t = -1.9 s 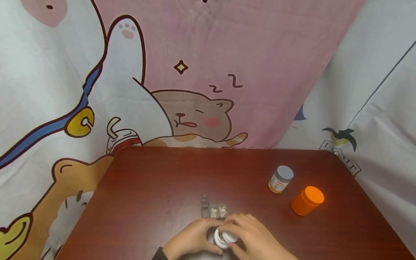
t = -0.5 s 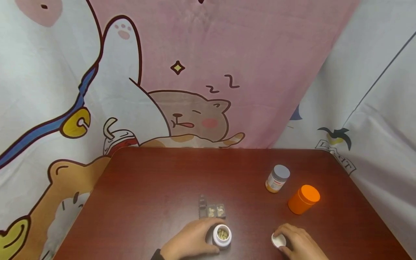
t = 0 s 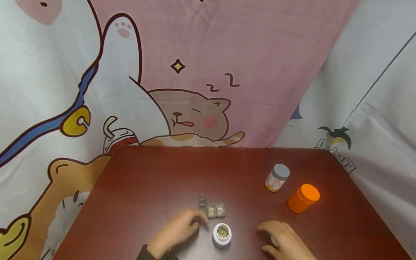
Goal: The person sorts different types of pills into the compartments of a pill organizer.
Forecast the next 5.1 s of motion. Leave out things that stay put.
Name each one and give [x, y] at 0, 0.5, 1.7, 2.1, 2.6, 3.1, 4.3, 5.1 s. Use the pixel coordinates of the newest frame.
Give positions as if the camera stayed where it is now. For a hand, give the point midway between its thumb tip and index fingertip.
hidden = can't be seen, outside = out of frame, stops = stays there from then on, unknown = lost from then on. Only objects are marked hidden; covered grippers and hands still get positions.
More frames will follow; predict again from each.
dark blue and white pill bottle: [222, 235] [222, 235] [221, 210] [218, 205] [214, 206] [211, 206] [208, 206] [206, 208]
left hand: [202, 228] [190, 212] [198, 208] stops
right hand: [260, 243] [223, 240] [218, 213] [216, 208] [212, 208] [208, 207] stops

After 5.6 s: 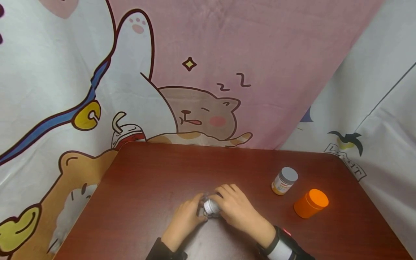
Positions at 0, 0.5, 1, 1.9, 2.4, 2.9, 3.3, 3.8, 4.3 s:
dark blue and white pill bottle: [213, 206] [224, 210] [229, 239] [229, 248] [228, 249] [228, 249] [228, 249] [228, 248] [225, 246]
white bottle cap: hidden hidden [284, 243] [284, 243] [284, 243] [284, 243] [284, 242] [256, 224] [230, 240]
left hand: [205, 209] [205, 208] [205, 208] [202, 211] [209, 229] [228, 253] [230, 255] [232, 256] [231, 250]
right hand: [214, 204] [222, 212] [224, 244] [228, 253] [256, 243] [276, 249] [278, 246] [253, 229] [228, 245]

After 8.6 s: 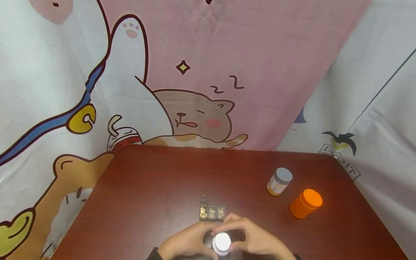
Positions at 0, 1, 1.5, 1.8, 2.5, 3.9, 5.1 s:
dark blue and white pill bottle: [220, 246] [220, 245] [220, 245] [220, 246] [220, 247] [241, 199] [249, 175]
white bottle cap: [222, 241] [222, 241] [222, 241] [222, 242] [222, 242] [244, 190] [251, 169]
left hand: [222, 250] [222, 250] [223, 249] [222, 250] [222, 251] [222, 239] [216, 229]
right hand: [219, 244] [217, 248] [219, 245] [222, 244] [216, 248] [239, 193] [249, 168]

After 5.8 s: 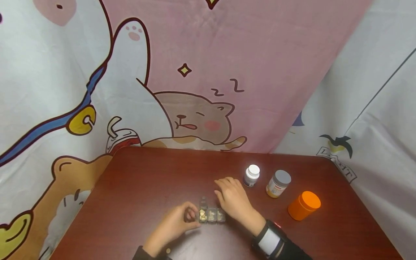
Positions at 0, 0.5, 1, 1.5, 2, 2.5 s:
left hand: [198, 222] [199, 216] stops
right hand: [215, 187] [200, 196] [198, 206] [198, 226] [199, 230] [202, 229]

